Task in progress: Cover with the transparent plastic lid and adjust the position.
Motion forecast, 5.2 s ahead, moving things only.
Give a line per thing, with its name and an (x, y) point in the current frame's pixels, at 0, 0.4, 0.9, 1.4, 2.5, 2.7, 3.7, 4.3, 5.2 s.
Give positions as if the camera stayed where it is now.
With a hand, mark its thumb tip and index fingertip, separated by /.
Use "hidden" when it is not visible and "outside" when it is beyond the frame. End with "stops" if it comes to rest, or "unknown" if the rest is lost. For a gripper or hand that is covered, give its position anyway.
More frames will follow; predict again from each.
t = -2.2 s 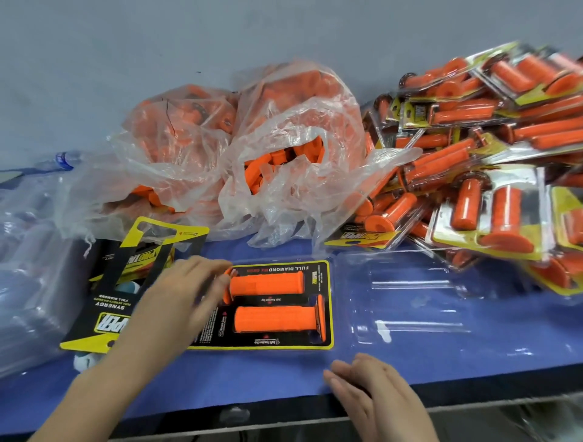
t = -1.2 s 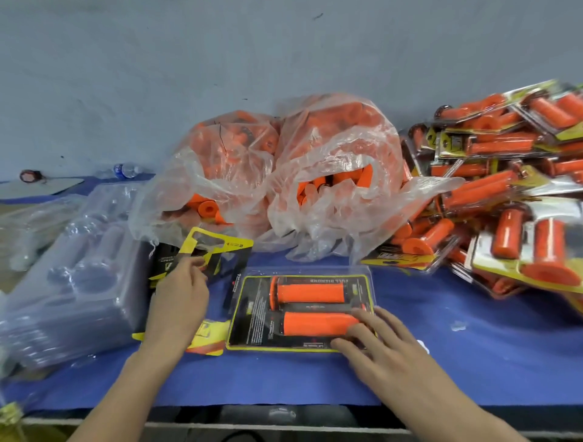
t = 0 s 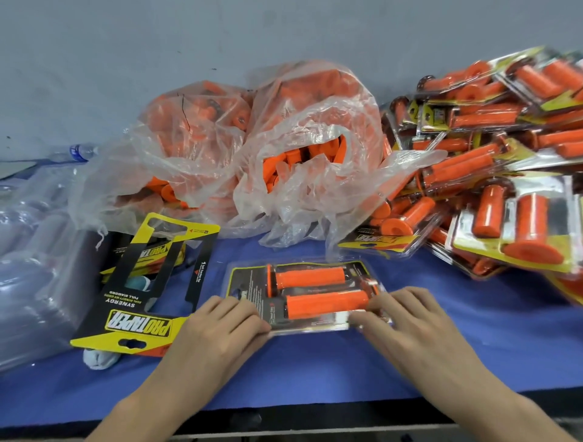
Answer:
clear blister pack with two orange grips: (301, 296) (313, 302) (314, 323) (316, 324) (317, 298) (322, 297) (344, 321) (344, 306) (341, 309)
left hand: (272, 326)/(260, 329) (290, 349)/(286, 346) (261, 351)/(266, 349) (265, 362)/(263, 357) (260, 310)/(262, 311) (265, 302)/(267, 303) (263, 326)/(265, 323) (293, 345)/(291, 340) (285, 333)/(264, 325)
right hand: (372, 319)/(360, 317) (304, 334)/(310, 343) (304, 346)/(291, 356) (311, 350)/(303, 359) (367, 317)/(363, 325) (400, 367)/(369, 321) (348, 338)/(354, 343) (309, 368)/(312, 367) (306, 367)/(312, 361)

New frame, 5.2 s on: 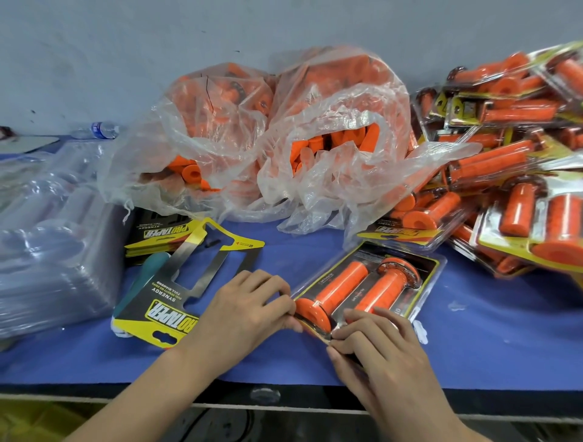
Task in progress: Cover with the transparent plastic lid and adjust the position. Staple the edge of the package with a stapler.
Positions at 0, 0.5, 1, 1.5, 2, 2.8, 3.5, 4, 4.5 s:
clear blister pack with two orange grips: (364, 296) (370, 294) (361, 304) (360, 310) (367, 314) (329, 278) (322, 271) stops
teal and white stapler: (139, 290) (139, 290) (139, 290) (139, 290) (139, 290) (139, 290) (148, 288) (209, 307) (292, 334)
left hand: (306, 316)/(284, 307) (312, 310)/(305, 311) (286, 319)/(284, 314) (330, 365)/(325, 365) (343, 336)/(355, 342) (318, 310)/(312, 308) (165, 275)/(143, 278) unknown
right hand: (331, 349)/(333, 345) (326, 348)/(329, 342) (365, 344)/(355, 355) (377, 373)/(383, 368) (432, 349)/(428, 357) (350, 327)/(345, 316) (341, 313)/(348, 313) (340, 315)/(353, 316) (342, 324)/(348, 320)

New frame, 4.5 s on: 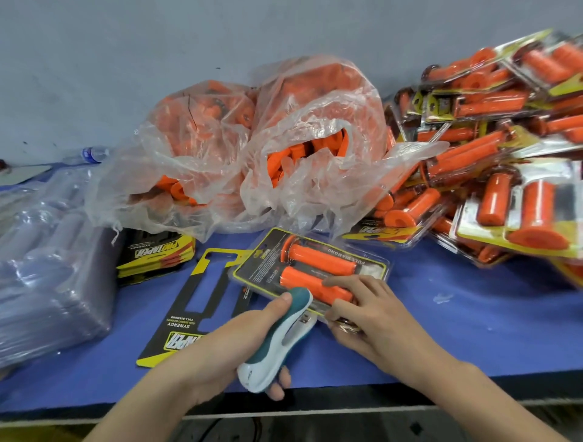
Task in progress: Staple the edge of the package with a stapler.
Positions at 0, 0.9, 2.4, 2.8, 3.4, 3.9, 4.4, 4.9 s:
clear blister pack with two orange grips: (310, 273) (316, 273) (338, 339) (325, 332) (324, 325) (314, 282) (307, 280) (313, 283)
teal and white stapler: (277, 339) (292, 342) (188, 289) (179, 294) stops
left hand: (296, 294)/(298, 342) (312, 297)/(316, 344) (183, 258)/(178, 295) (274, 268)/(273, 296) (270, 282)/(272, 295) (258, 280)/(265, 287) (268, 285)/(261, 271) (292, 318)/(303, 313)
right hand: (329, 325)/(334, 321) (320, 330)/(314, 286) (414, 327)/(402, 324) (377, 283)/(365, 284) (341, 273)/(336, 248) (326, 326)/(329, 317) (366, 314)/(372, 325) (341, 333)/(345, 327)

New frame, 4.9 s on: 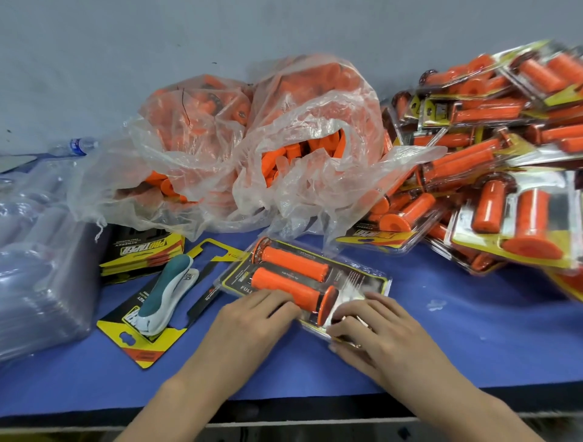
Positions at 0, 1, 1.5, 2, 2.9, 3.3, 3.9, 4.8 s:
clear blister pack with two orange grips: (305, 287) (297, 289) (298, 285) (301, 283) (298, 280) (300, 276) (293, 229) (331, 255)
teal and white stapler: (165, 295) (174, 272) (258, 369) (266, 351) (276, 356) (191, 314) (181, 295) (181, 295)
left hand: (282, 323)/(294, 318) (176, 263)/(173, 258) (288, 322)/(296, 369) (285, 307)/(292, 348) (311, 313)/(303, 367) (208, 279)/(214, 306) (268, 209)/(261, 223) (270, 169)/(288, 177)
right hand: (332, 339)/(336, 333) (344, 336)/(317, 323) (345, 323)/(318, 329) (344, 318)/(318, 323) (307, 348)/(301, 307) (316, 322)/(306, 310) (315, 152)/(329, 68) (383, 268)/(391, 299)

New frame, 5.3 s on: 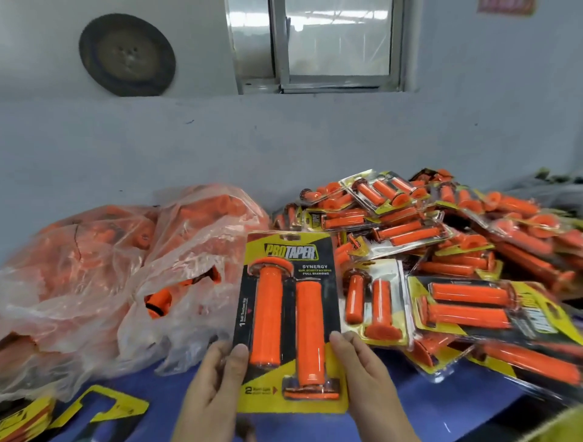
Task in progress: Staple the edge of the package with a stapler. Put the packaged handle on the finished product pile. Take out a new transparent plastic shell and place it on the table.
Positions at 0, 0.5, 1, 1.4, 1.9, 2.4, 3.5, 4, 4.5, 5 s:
clear blister pack with two orange grips: (290, 321) (386, 121) hidden hidden hidden hidden hidden hidden hidden hidden
left hand: (244, 347)/(245, 346) (353, 155)/(344, 166) (163, 234)/(176, 239) outside outside outside (41, 408)/(69, 411) outside (33, 418)/(34, 411) outside
right hand: (331, 341)/(327, 360) (433, 192)/(422, 191) (201, 244)/(203, 225) outside outside outside (195, 287)/(180, 251) outside/(238, 425) outside/(202, 419) (122, 401)/(142, 407)

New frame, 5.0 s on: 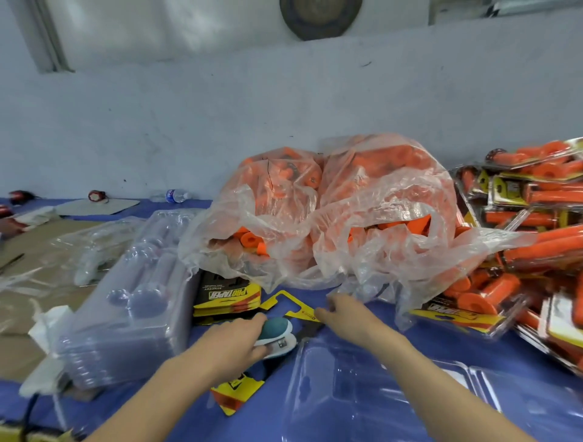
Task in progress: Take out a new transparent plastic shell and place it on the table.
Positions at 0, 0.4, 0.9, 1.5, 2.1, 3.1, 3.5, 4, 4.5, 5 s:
teal and white stapler: (260, 339) (222, 348) (218, 354) (215, 360) stops
black and yellow die-cut card: (260, 346) (267, 342) (346, 247) (378, 290) (315, 322) (248, 267) (157, 220) (141, 261) stops
black and yellow die-cut card: hidden hidden (345, 246) (378, 290) (311, 337) (348, 233) (425, 213) (400, 240) (308, 257) (281, 273)
left hand: (276, 341)/(263, 328) (239, 334)/(221, 332) (293, 289)/(297, 291) (318, 290)/(323, 304) (284, 302)/(283, 312) (199, 218)/(218, 265) (88, 241)/(109, 252) (307, 184)/(287, 122) (252, 234)/(253, 229) (220, 269)/(222, 272)
right hand: (317, 310)/(332, 321) (313, 292)/(324, 303) (405, 211)/(408, 241) (476, 288)/(455, 310) (404, 324)/(399, 302) (379, 228)/(373, 213) (468, 189)/(452, 182) (404, 188)/(390, 182) (423, 317)/(416, 317) (394, 310)/(405, 332)

